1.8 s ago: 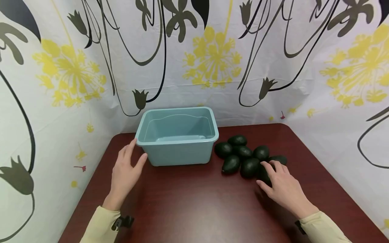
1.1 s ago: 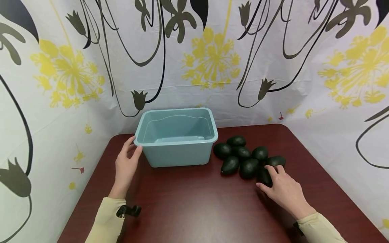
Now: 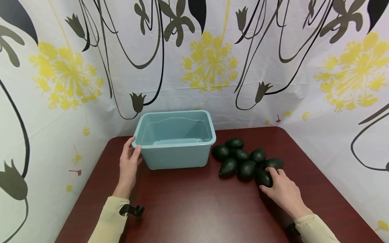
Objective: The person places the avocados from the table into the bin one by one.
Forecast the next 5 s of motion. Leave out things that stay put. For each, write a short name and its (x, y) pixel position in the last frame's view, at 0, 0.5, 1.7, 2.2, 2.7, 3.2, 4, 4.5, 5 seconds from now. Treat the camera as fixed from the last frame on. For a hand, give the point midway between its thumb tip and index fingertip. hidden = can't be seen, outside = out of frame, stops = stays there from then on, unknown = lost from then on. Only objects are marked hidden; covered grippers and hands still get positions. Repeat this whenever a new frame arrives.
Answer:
dark green avocado: (264, 178) (266, 172) (252, 150) (246, 143) (237, 138) (228, 133) (216, 128) (207, 121) (200, 120)
right hand: (267, 179) (269, 172) (254, 150) (247, 143) (237, 139) (229, 134) (216, 129) (207, 122) (199, 122)

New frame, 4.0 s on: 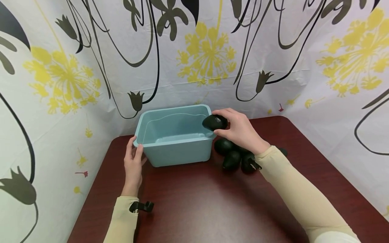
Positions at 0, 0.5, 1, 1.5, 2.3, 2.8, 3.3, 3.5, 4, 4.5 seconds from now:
dark green avocado: (215, 123) (206, 116) (199, 116) (190, 116) (183, 125) (182, 128) (198, 132) stops
right hand: (216, 123) (207, 117) (199, 117) (191, 117) (184, 126) (184, 129) (184, 122) (187, 119) (199, 119) (212, 122)

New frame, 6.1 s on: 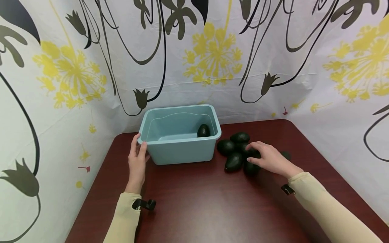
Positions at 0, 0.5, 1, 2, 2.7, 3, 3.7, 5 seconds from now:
dark green avocado: (253, 166) (253, 166) (251, 167) (254, 166) (252, 158) (251, 155) (248, 148) (221, 122)
right hand: (250, 155) (252, 163) (251, 166) (253, 165) (251, 158) (250, 154) (247, 148) (220, 125)

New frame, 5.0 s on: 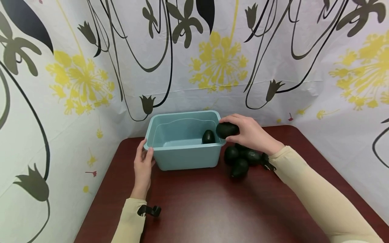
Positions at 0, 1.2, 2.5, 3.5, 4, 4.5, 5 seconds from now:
dark green avocado: (228, 130) (202, 121) (192, 135) hidden hidden hidden hidden
right hand: (226, 132) (200, 123) (192, 136) (192, 139) (194, 134) (198, 135) (204, 140)

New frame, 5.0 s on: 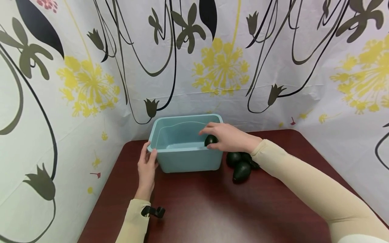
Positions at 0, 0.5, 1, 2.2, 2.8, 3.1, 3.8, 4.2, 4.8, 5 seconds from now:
right hand: (206, 142) (218, 152) (229, 159) (244, 172) (240, 175) (239, 174) (242, 173) (242, 173) (242, 169) (243, 167)

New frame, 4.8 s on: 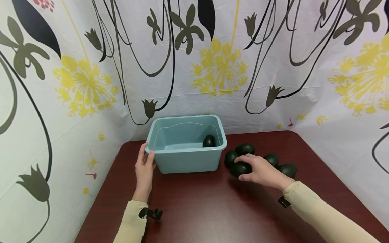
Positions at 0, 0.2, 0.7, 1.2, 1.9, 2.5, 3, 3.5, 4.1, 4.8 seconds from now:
dark green avocado: (241, 169) (241, 169) (242, 167) (241, 166) (237, 163) (231, 157) (225, 151) (216, 142) (207, 130) (199, 119)
right hand: (240, 170) (241, 168) (240, 167) (240, 167) (235, 163) (230, 158) (225, 153) (217, 144) (208, 131) (198, 119)

